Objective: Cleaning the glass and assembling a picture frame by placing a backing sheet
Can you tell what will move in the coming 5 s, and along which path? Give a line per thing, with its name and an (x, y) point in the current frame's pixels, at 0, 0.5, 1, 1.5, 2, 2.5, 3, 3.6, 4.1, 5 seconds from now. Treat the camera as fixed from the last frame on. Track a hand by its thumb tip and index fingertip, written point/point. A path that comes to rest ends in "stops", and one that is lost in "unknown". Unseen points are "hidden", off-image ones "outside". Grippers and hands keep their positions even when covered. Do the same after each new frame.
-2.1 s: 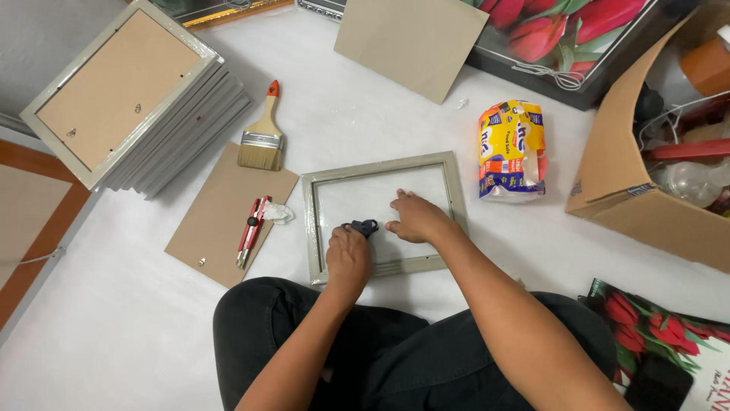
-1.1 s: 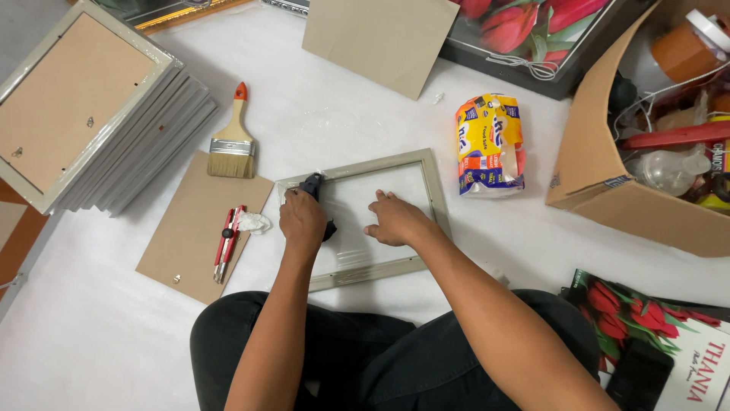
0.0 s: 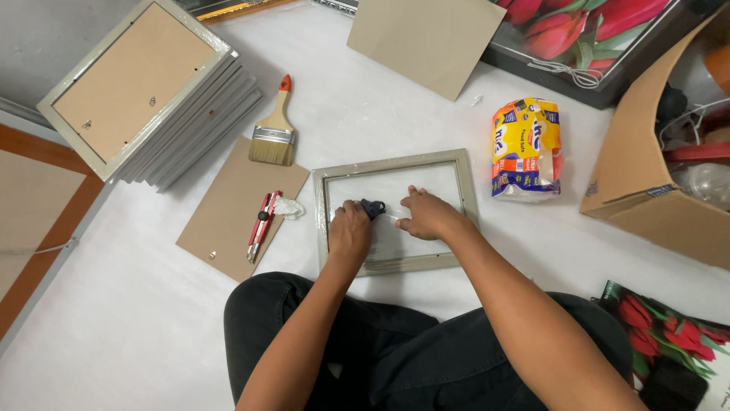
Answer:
dark navy wiping cloth: (365, 212) (373, 184) (394, 243) (393, 208) (394, 192) (408, 250) (399, 220) (398, 213) (429, 249) (433, 220)
left hand: (357, 219)/(353, 213) (368, 191)/(365, 190) (389, 252)/(384, 242) (398, 212)/(393, 203) (399, 197)/(394, 182) (414, 254)/(414, 231) (428, 210)/(422, 197) (426, 209)/(422, 198) (434, 254)/(432, 237) (442, 198)/(432, 177)
right hand: (400, 223)/(404, 203) (403, 222)/(406, 203) (405, 219)/(406, 202) (414, 214)/(409, 195) (422, 201)/(418, 182) (424, 203)/(428, 188) (430, 189)/(435, 184) (429, 182)/(440, 179) (428, 185)/(442, 181) (433, 171)/(434, 178)

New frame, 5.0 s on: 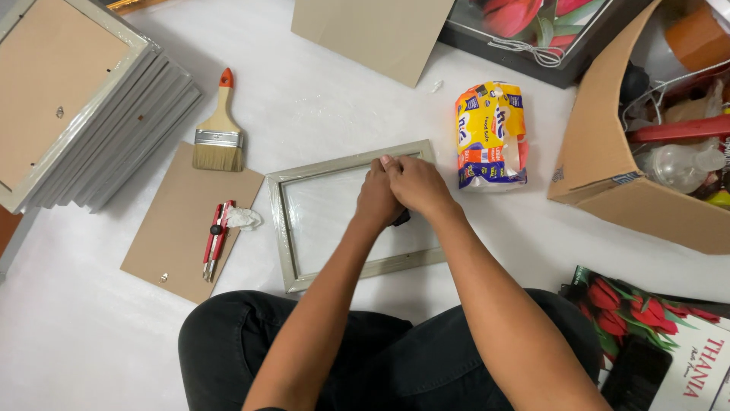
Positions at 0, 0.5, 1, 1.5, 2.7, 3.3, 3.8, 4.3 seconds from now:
dark navy wiping cloth: (398, 212) (395, 220) (403, 233) (405, 176) (401, 214) (392, 173) (387, 212) (371, 231)
left hand: (406, 187)/(394, 166) (319, 207)/(306, 182) (311, 179)/(301, 162) (313, 177)/(305, 162) (312, 177)/(305, 162) (312, 177)/(305, 163) (313, 177)/(307, 164) (318, 177)/(311, 165)
right hand: (393, 162)/(396, 168) (399, 212)/(404, 191) (416, 242)/(419, 207) (410, 183)/(422, 159) (415, 222)/(409, 205) (406, 183)/(404, 165) (399, 224)/(392, 201) (386, 235)/(379, 221)

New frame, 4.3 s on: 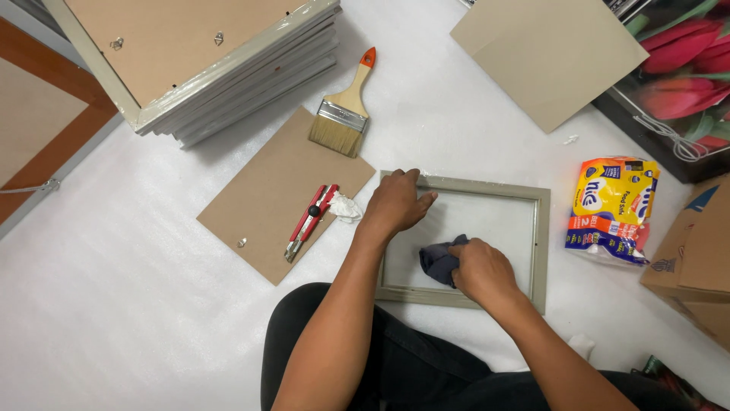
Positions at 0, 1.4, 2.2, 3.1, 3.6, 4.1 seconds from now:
dark navy wiping cloth: (444, 260) (413, 246) (417, 256) (424, 216) (419, 265) (424, 240)
right hand: (462, 270)/(453, 253) (426, 254)/(420, 242) (432, 264)/(422, 253) (434, 229)/(432, 216) (438, 272)/(429, 267) (441, 248)/(432, 237)

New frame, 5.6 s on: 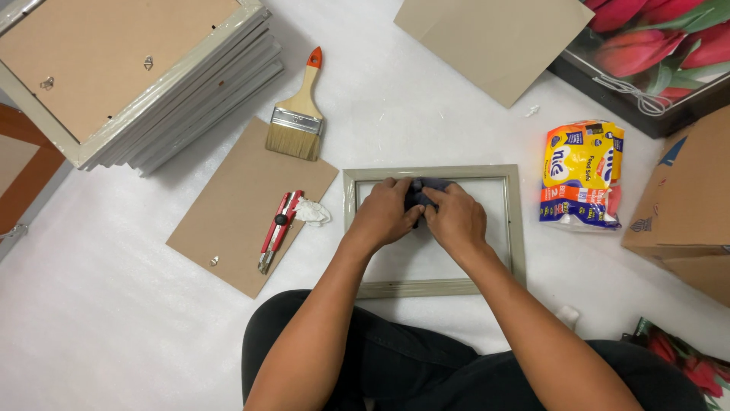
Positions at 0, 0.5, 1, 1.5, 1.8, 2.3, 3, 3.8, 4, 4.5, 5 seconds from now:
dark navy wiping cloth: (424, 198) (429, 233) (435, 245) (436, 198) (435, 245) (452, 251) (439, 257) (430, 252) (428, 250) (446, 256) (453, 166)
left hand: (418, 210)/(408, 182) (426, 228)/(423, 189) (429, 244)/(424, 214) (430, 234)/(429, 192) (426, 249)/(434, 218) (429, 235)/(433, 216) (432, 258)/(424, 235) (427, 228)/(423, 213) (433, 256)/(428, 237) (449, 256)/(454, 245) (447, 236)/(446, 237)
right hand: (431, 209)/(425, 192) (443, 233)/(440, 226) (449, 238)/(448, 233) (443, 210)/(438, 205) (440, 240)/(449, 236) (447, 238)/(457, 231) (458, 212)/(451, 189) (489, 195)/(470, 191) (481, 202)/(469, 178) (485, 202)/(473, 176) (486, 193)/(474, 170)

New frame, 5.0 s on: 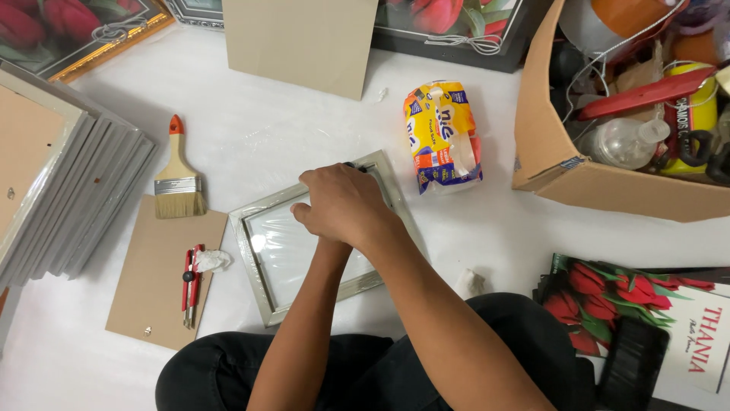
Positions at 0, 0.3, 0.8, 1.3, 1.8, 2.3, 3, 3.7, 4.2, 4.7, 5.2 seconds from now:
dark navy wiping cloth: (354, 170) (359, 199) (369, 250) (365, 242) (361, 234) (361, 247) (357, 251) (354, 255) (312, 205) (340, 241) (338, 244)
left hand: (373, 237)/(371, 239) (375, 240)/(371, 244) (386, 269)/(383, 244) (372, 230)/(367, 222) (367, 238)/(360, 233) (370, 260)/(364, 244) (350, 216)/(346, 216) (361, 268)/(359, 251) (339, 209)/(331, 198) (341, 256)/(341, 236) (341, 259)/(339, 239)
right hand: (307, 207)/(311, 184) (311, 206)/(314, 180) (309, 215)/(317, 190) (317, 207)/(317, 184) (313, 209)/(316, 183) (314, 209)/(318, 183) (314, 203)/(316, 191) (312, 216)/(317, 192) (315, 210)/(320, 207) (310, 215)/(314, 188) (312, 218)/(317, 193)

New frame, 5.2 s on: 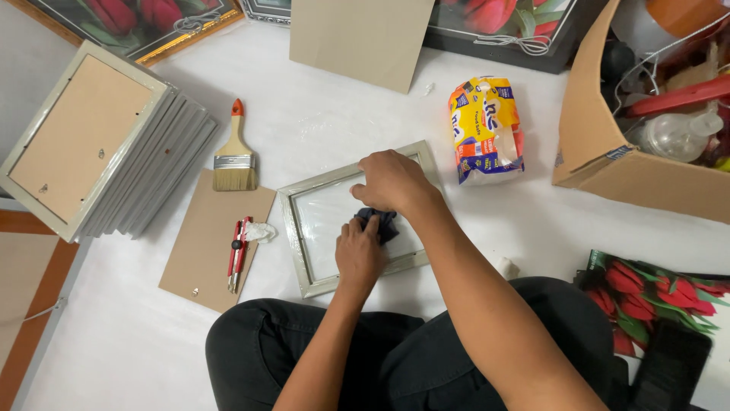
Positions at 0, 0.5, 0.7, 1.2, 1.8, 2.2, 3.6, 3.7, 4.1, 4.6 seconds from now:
dark navy wiping cloth: (375, 225) (352, 180) (358, 202) (368, 239) (349, 190) (355, 243) (325, 235) (330, 243) (351, 260) (353, 240)
left hand: (377, 239)/(377, 220) (367, 196)/(364, 177) (361, 215)/(360, 201) (367, 252)/(368, 235) (353, 205)/(351, 189) (350, 256)/(355, 237) (334, 243)/(336, 223) (345, 251)/(345, 230) (365, 270)/(372, 253) (366, 245)/(368, 225)
right hand: (359, 187)/(364, 169) (361, 184)/(367, 183) (361, 185)/(364, 172) (358, 189)/(363, 170) (360, 190)/(367, 184) (359, 210)/(359, 192) (363, 230)/(376, 222) (367, 233)/(374, 217) (380, 239)/(375, 216) (376, 229)/(371, 218)

